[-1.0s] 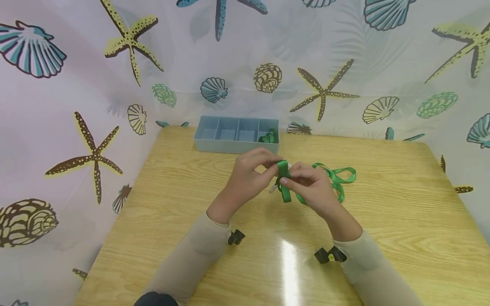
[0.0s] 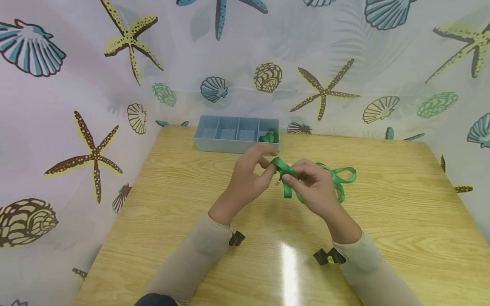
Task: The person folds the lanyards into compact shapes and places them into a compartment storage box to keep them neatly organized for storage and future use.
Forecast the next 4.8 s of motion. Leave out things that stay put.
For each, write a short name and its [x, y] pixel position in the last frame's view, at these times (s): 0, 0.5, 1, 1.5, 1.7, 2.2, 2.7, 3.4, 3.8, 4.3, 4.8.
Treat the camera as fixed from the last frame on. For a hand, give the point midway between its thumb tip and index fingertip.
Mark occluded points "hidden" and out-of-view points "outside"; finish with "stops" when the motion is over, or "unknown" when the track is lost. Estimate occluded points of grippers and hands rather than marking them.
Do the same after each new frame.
left hand: [278, 159] [285, 167] [287, 167] [293, 173] [291, 171] [290, 171] [288, 173] [283, 174] [282, 173] [259, 156] [235, 137]
right hand: [284, 177] [289, 173] [291, 168] [290, 164] [290, 164] [292, 164] [289, 163] [284, 169] [286, 168] [293, 165] [293, 163]

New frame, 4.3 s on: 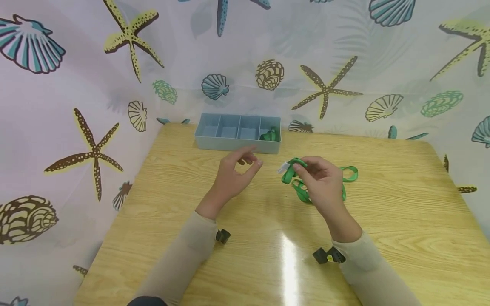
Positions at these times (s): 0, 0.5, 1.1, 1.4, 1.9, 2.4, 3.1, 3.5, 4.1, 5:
green lanyard with white clip: [290, 167] [291, 164] [290, 164] [289, 164] [291, 166] [291, 166] [275, 142] [273, 134] [267, 130] [249, 130]
left hand: [260, 155] [236, 135] [229, 131] [227, 129] [223, 127] stops
right hand: [295, 164] [295, 162] [293, 162] [293, 162] [294, 163] [294, 163] [279, 141] [279, 129] [273, 125] [252, 128]

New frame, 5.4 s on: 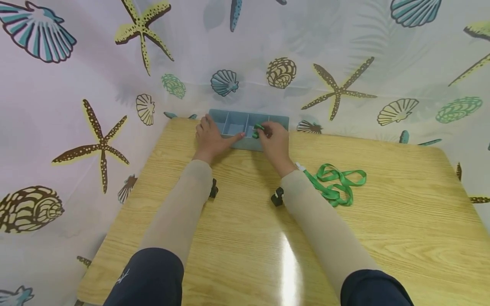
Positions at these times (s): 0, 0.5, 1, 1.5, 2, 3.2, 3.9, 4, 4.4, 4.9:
left hand: [228, 125] [228, 125] [228, 125] [228, 125] [228, 124] [287, 152] [309, 169] [309, 169] [301, 172] [304, 174]
right hand: [260, 128] [262, 127] [269, 122] [290, 125] [300, 152] [307, 172] [307, 176] [307, 177] [308, 175] [312, 167]

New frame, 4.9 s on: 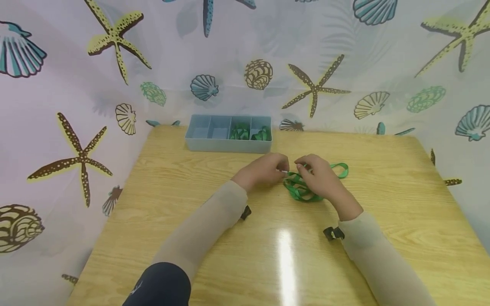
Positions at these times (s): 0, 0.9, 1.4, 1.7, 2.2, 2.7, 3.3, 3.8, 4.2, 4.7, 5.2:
green lanyard with white clip: [299, 182] [298, 180] [299, 172] [298, 159] [300, 155] [301, 151] [299, 145] [269, 145] [271, 140] [284, 126] [286, 132]
left hand: [287, 171] [292, 154] [283, 146] [273, 140] [263, 135] [248, 131] [240, 137] [239, 140] [240, 138] [238, 139] [234, 139]
right hand: [295, 164] [292, 164] [297, 165] [302, 165] [309, 164] [318, 164] [317, 163] [309, 164] [309, 168] [313, 162] [313, 171]

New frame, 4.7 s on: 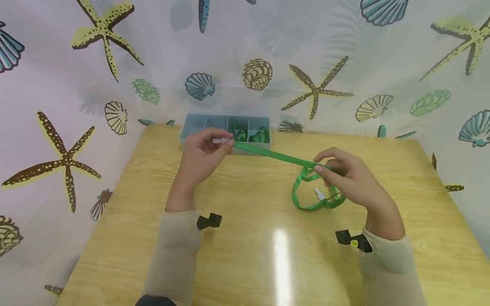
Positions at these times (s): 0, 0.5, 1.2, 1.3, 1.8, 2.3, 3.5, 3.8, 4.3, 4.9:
green lanyard with white clip: [303, 163] [301, 169] [296, 164] [294, 162] [285, 155] [246, 177] [294, 156] [298, 156] stops
left hand: [235, 143] [230, 142] [207, 130] [205, 129] [202, 129] [239, 144] [234, 139] [233, 140] [241, 146] [242, 151]
right hand: [314, 168] [314, 177] [332, 182] [337, 184] [356, 177] [299, 164] [300, 164] [305, 163] [311, 159] [302, 159]

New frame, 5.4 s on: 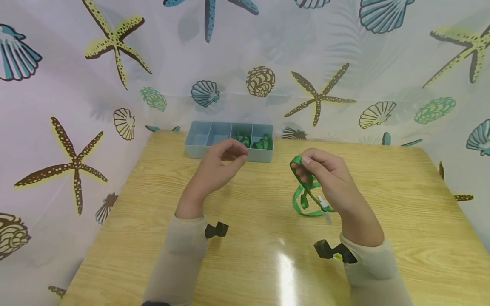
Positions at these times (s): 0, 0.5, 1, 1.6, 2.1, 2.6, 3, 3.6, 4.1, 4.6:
green lanyard with white clip: [299, 167] [294, 163] [289, 167] [288, 175] [291, 174] [288, 166] stops
left hand: [249, 156] [274, 164] [290, 174] [284, 186] [290, 188] [292, 180] [291, 176] [290, 176] [287, 176] [285, 172]
right hand: [298, 164] [295, 162] [292, 161] [288, 162] [288, 156] [289, 153] [291, 153] [289, 153] [289, 154] [295, 154]

